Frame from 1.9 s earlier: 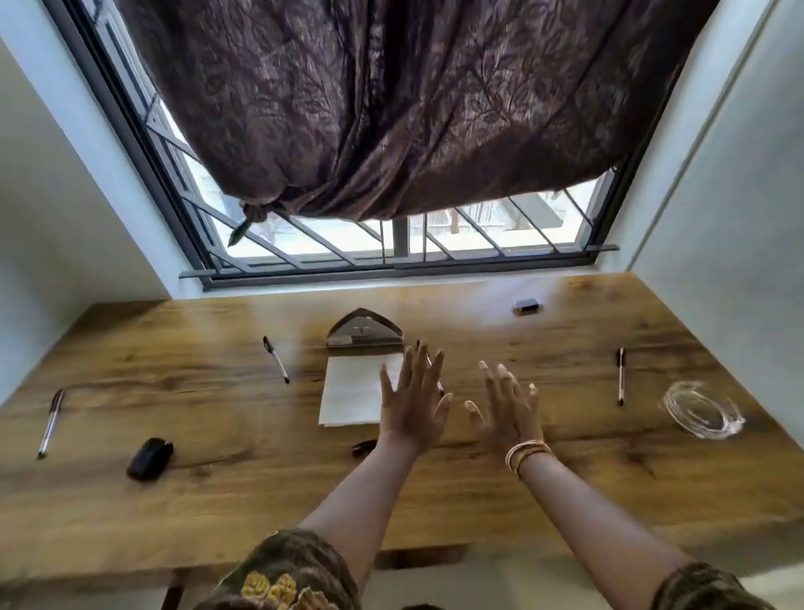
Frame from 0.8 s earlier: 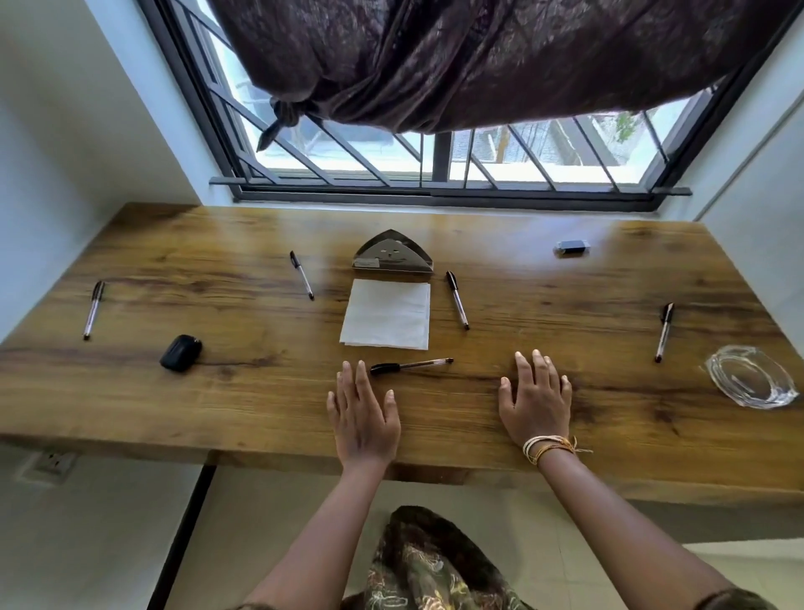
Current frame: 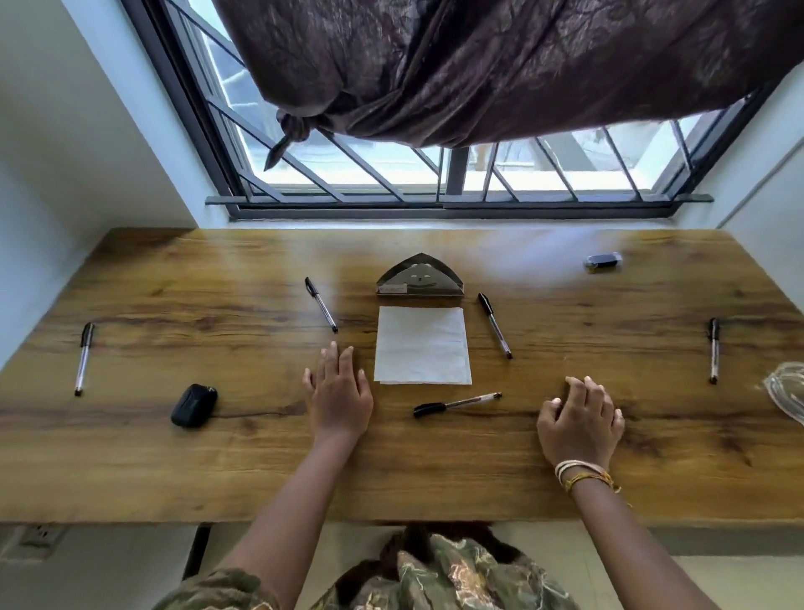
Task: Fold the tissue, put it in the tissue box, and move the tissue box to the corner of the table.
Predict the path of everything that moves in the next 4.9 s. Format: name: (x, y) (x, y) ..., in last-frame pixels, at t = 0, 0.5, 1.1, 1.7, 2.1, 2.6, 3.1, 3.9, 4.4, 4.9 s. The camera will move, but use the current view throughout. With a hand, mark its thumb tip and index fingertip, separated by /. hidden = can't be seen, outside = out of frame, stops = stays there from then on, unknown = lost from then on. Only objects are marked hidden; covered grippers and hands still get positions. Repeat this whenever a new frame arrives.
white paper tissue: (422, 345) (422, 345) (415, 339) (413, 337) (399, 326) (390, 327) (388, 322) (399, 305) (411, 247) (415, 254)
left hand: (360, 374)/(349, 351) (361, 364)/(357, 343) (364, 361)/(359, 339) (394, 290)/(388, 269) (394, 300)/(403, 308) (380, 321)/(376, 317) (375, 316)/(387, 323) (386, 306)/(372, 275) (394, 250)/(387, 243) (396, 262)/(393, 251)
right hand: (557, 408)/(572, 389) (521, 377)/(538, 357) (425, 349)/(465, 341) (427, 320)/(420, 308) (413, 303)/(398, 293) (404, 326)/(414, 324) (397, 318)/(389, 314) (422, 308)/(401, 306) (441, 247)/(431, 239) (441, 259)/(434, 254)

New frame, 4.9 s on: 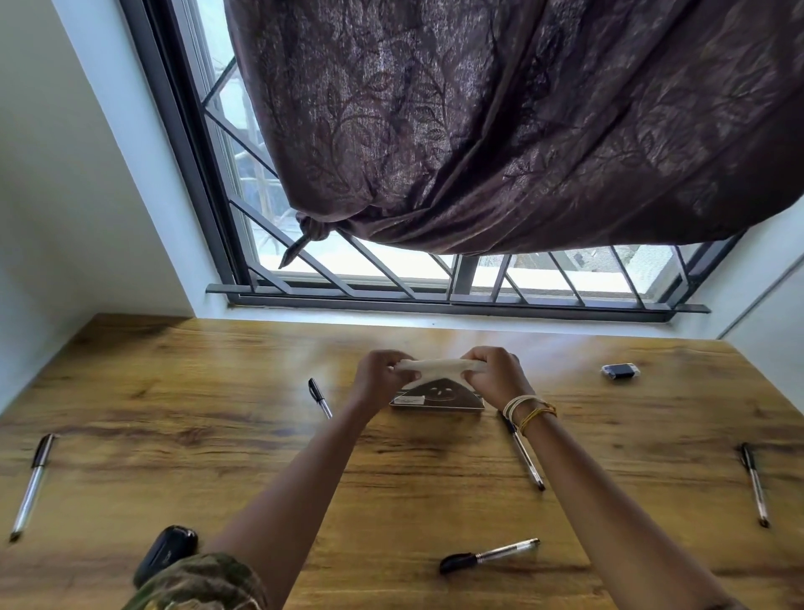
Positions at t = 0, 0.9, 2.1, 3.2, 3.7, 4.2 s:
white paper tissue: (440, 370) (437, 381) (378, 401) outside outside outside
metal tissue holder: (437, 394) (440, 391) (381, 411) (6, 351) stops
left hand: (417, 376)/(414, 363) (411, 400)/(406, 377) (350, 420)/(347, 413) (29, 385)/(22, 391) (41, 384)/(29, 388) (44, 388)/(20, 385)
right hand: (465, 375)/(457, 369) (469, 406)/(478, 384) (413, 406)/(414, 393) (146, 418)/(148, 405) (147, 428)/(149, 416) (134, 440)/(146, 420)

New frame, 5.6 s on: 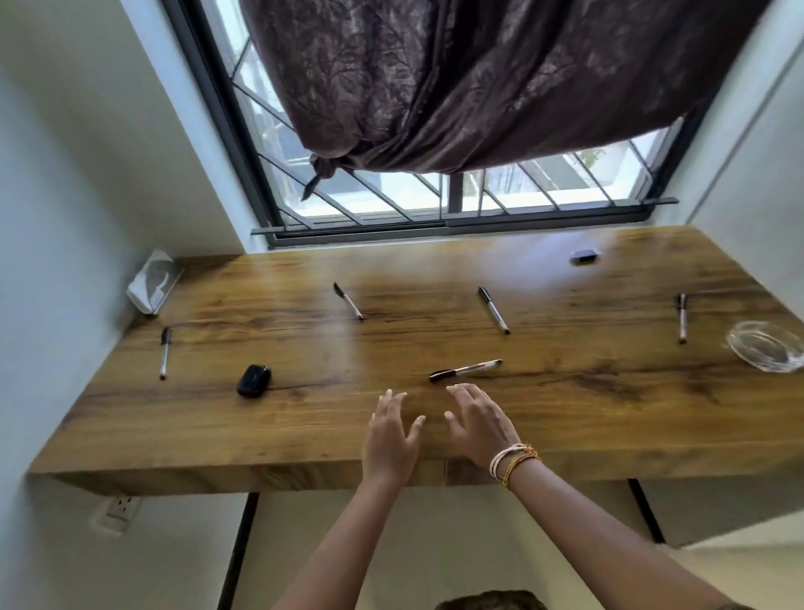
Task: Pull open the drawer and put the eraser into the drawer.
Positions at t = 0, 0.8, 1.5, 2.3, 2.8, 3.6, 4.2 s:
wooden drawer: (616, 463) (616, 463) (664, 461) (661, 513) (670, 512) (674, 539) (654, 532)
left hand: (424, 417)/(401, 390) (449, 457)/(431, 415) (480, 446)/(461, 401) (502, 482)/(472, 437) outside outside outside
right hand: (448, 412)/(449, 385) (479, 449)/(484, 420) (598, 463)/(567, 454) (643, 584)/(601, 574) outside/(629, 606) outside outside

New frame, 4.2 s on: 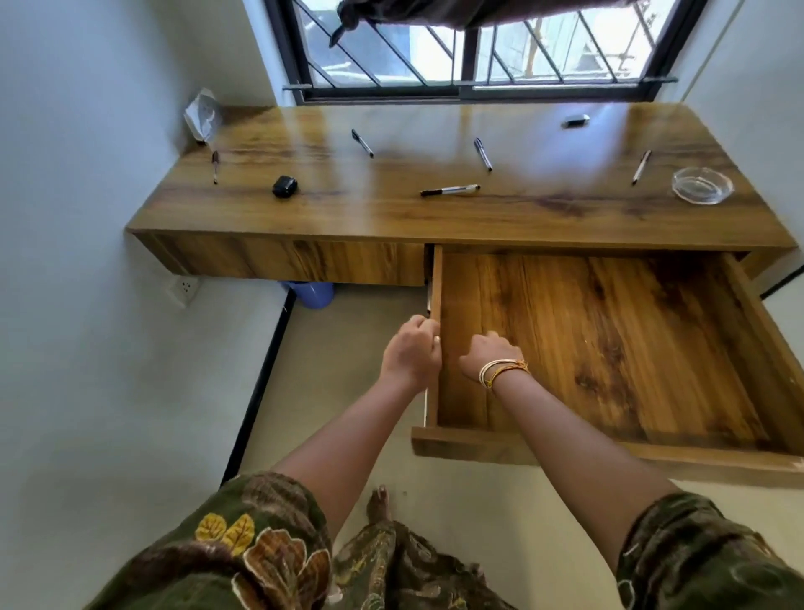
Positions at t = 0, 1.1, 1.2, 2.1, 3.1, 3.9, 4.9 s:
small eraser in dark sleeve: (575, 122) (575, 122) (575, 122) hidden (513, 160) (479, 253) (464, 279)
left hand: (436, 336)/(437, 327) (383, 174)/(383, 165) (400, 166)/(400, 156) (456, 137)/(457, 123) (432, 166)/(431, 152) (416, 241)/(408, 213) (414, 266)/(411, 216)
right hand: (461, 355)/(473, 351) (427, 181)/(435, 172) (442, 165)/(450, 157) (550, 115)/(588, 108) (509, 164)/(514, 160) (474, 253)/(479, 255) (474, 280)/(485, 286)

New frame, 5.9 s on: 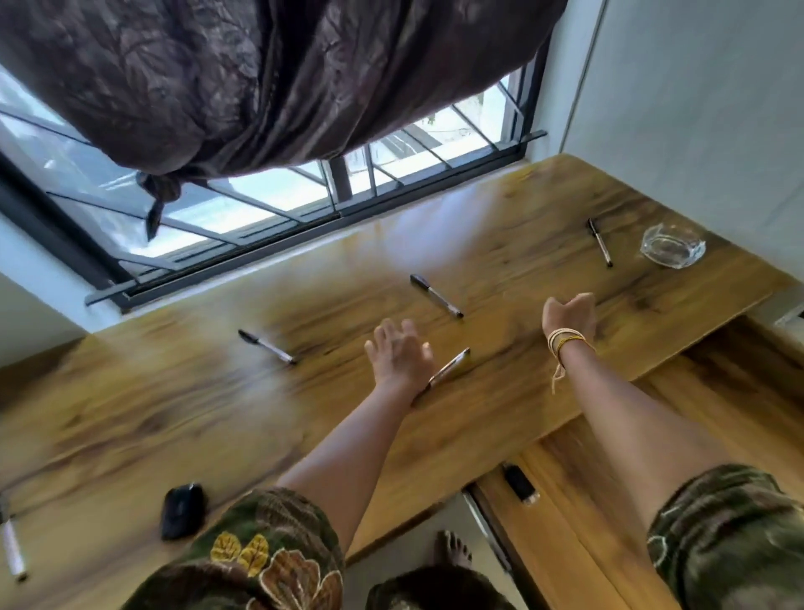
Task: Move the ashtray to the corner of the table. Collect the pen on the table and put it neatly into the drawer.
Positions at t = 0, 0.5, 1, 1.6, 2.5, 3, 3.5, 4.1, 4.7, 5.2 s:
clear glass ashtray: (673, 245) (667, 249) (660, 252) (417, 287) outside (2, 470) (22, 391) (33, 392) stops
clear pen with black cap: (10, 541) (10, 541) (10, 541) (10, 541) (10, 541) (10, 541) (10, 541) (10, 541) (29, 521) (88, 473)
left hand: (426, 343)/(409, 328) (420, 312)/(403, 294) (418, 311)/(403, 293) (352, 335)/(355, 328) outside outside outside outside (27, 514)/(35, 525) (102, 466)/(93, 465)

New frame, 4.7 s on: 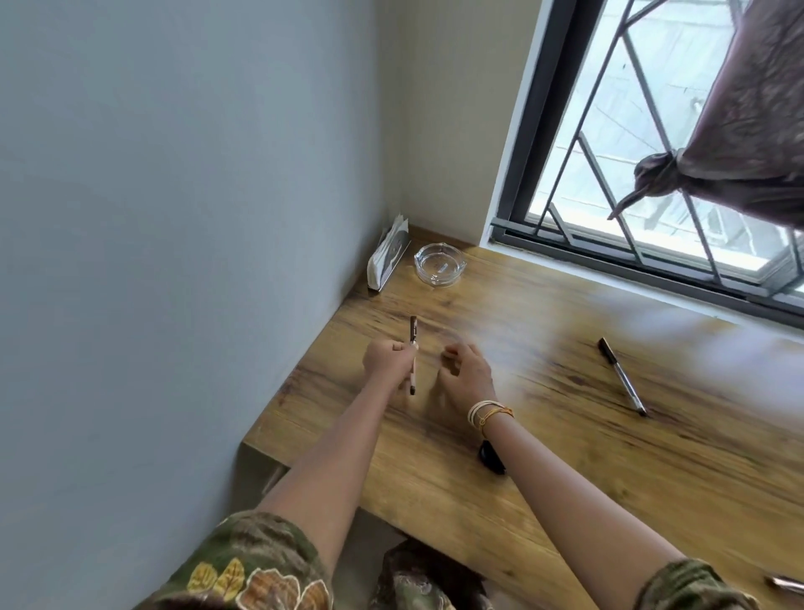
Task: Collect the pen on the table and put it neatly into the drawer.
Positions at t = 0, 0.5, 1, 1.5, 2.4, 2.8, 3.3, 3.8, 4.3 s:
clear pen with black cap: (413, 355) (475, 364) (551, 353) (567, 352) (585, 377) (646, 405) (687, 435) (682, 436) (684, 445)
clear pen with black cap: (622, 376) (622, 376) (615, 365) (570, 353) (592, 381) (652, 408) (692, 438) (687, 440) (690, 448)
clear pen with black cap: outside outside outside outside outside outside outside (794, 464) (701, 450)
left hand: (414, 349)/(417, 361) (485, 368)/(481, 362) (560, 358)/(550, 349) (575, 351)/(571, 348) (598, 382)/(596, 377) (665, 413)/(657, 408) (709, 445)/(688, 433) (704, 447)/(684, 435) (699, 452)/(696, 448)
right hand: (444, 370)/(443, 353) (553, 382)/(546, 369) (622, 382)/(624, 379) (573, 364)/(576, 358) (587, 392)/(594, 384) (686, 425)/(694, 427) outside (803, 473)/(800, 471) (702, 448)/(696, 452)

